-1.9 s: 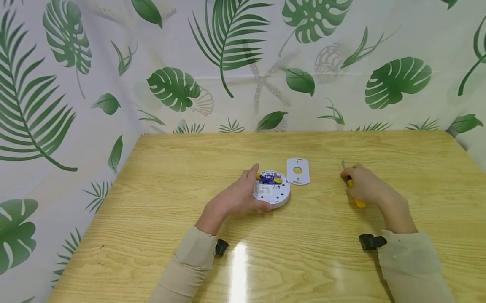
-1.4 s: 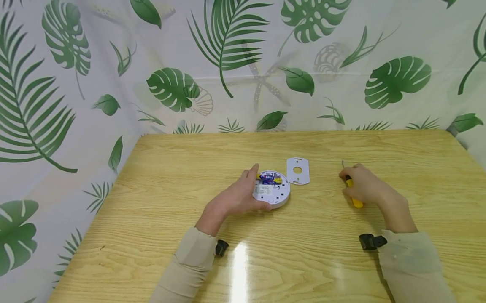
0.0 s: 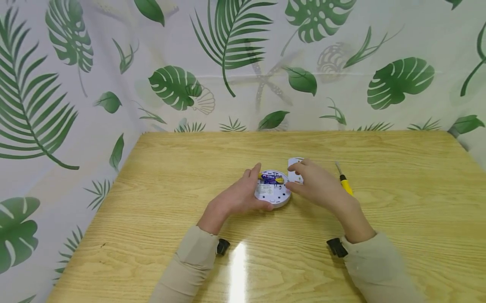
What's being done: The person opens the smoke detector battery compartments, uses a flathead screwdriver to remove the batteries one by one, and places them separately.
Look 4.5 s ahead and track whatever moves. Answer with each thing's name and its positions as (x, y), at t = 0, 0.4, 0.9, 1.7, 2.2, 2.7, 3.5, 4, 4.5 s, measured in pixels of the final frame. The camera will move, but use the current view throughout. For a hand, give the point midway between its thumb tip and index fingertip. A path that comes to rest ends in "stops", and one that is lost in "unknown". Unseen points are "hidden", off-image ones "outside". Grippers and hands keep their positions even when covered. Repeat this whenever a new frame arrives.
blue and yellow battery: (274, 181) (273, 182) (294, 170) (329, 195) stops
blue and yellow battery: (267, 177) (267, 177) (267, 177) (267, 177) (267, 177) (267, 177) (267, 178) (291, 155) (344, 189)
right hand: (291, 176) (285, 180) (301, 165) (325, 185) (325, 181) (277, 174) (267, 177) (290, 157) (341, 184)

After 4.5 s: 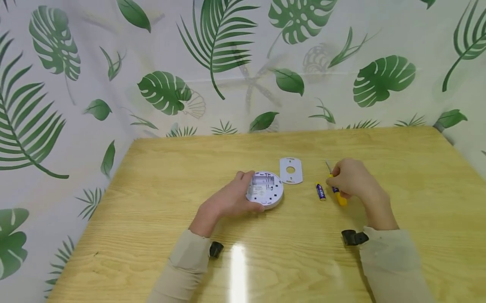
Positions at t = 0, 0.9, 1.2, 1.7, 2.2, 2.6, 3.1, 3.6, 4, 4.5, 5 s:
white mounting plate: (291, 170) (291, 170) (291, 170) (291, 170) (291, 170) (291, 170) (291, 170) (291, 170) (283, 169) (283, 176) (285, 167)
blue and yellow battery: (334, 186) (325, 192) (324, 191) (320, 188) stops
left hand: (266, 186) (266, 185) (264, 185) (251, 177) (261, 181) (253, 176) (255, 178) (263, 180) (264, 184) (263, 184) (261, 181)
right hand: (331, 181) (324, 187) (321, 181) (313, 173) (309, 173) (305, 175) (291, 173) (288, 173) (288, 175) (289, 180) (291, 169)

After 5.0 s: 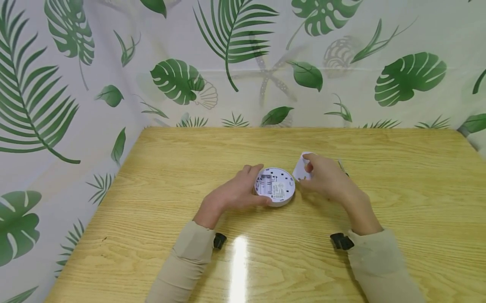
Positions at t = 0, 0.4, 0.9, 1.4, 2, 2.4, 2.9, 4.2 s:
round white smoke detector: (275, 187) (274, 190) (274, 190) (274, 190) (274, 188) (274, 186) (274, 175) (274, 169)
white mounting plate: (303, 167) (281, 164) (277, 174) (275, 181) (274, 183) (274, 183) (274, 173) (274, 169)
left hand: (273, 178) (276, 170) (271, 169) (267, 174) (267, 179) (270, 181) (268, 165) (270, 161)
right hand: (304, 168) (282, 164) (294, 166) (291, 175) (289, 177) (288, 176) (288, 165) (290, 160)

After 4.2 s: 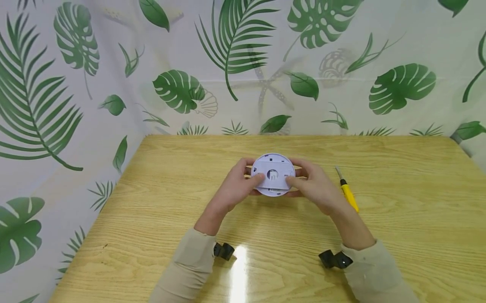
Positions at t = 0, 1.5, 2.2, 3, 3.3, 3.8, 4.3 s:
round white smoke detector: (273, 175) (272, 184) (273, 194) (271, 190) (272, 191) (275, 197) (276, 195)
left hand: (268, 167) (274, 181) (271, 191) (270, 188) (269, 184) (274, 190) (274, 189)
right hand: (288, 166) (284, 181) (285, 192) (291, 199) (291, 187) (289, 194) (286, 190)

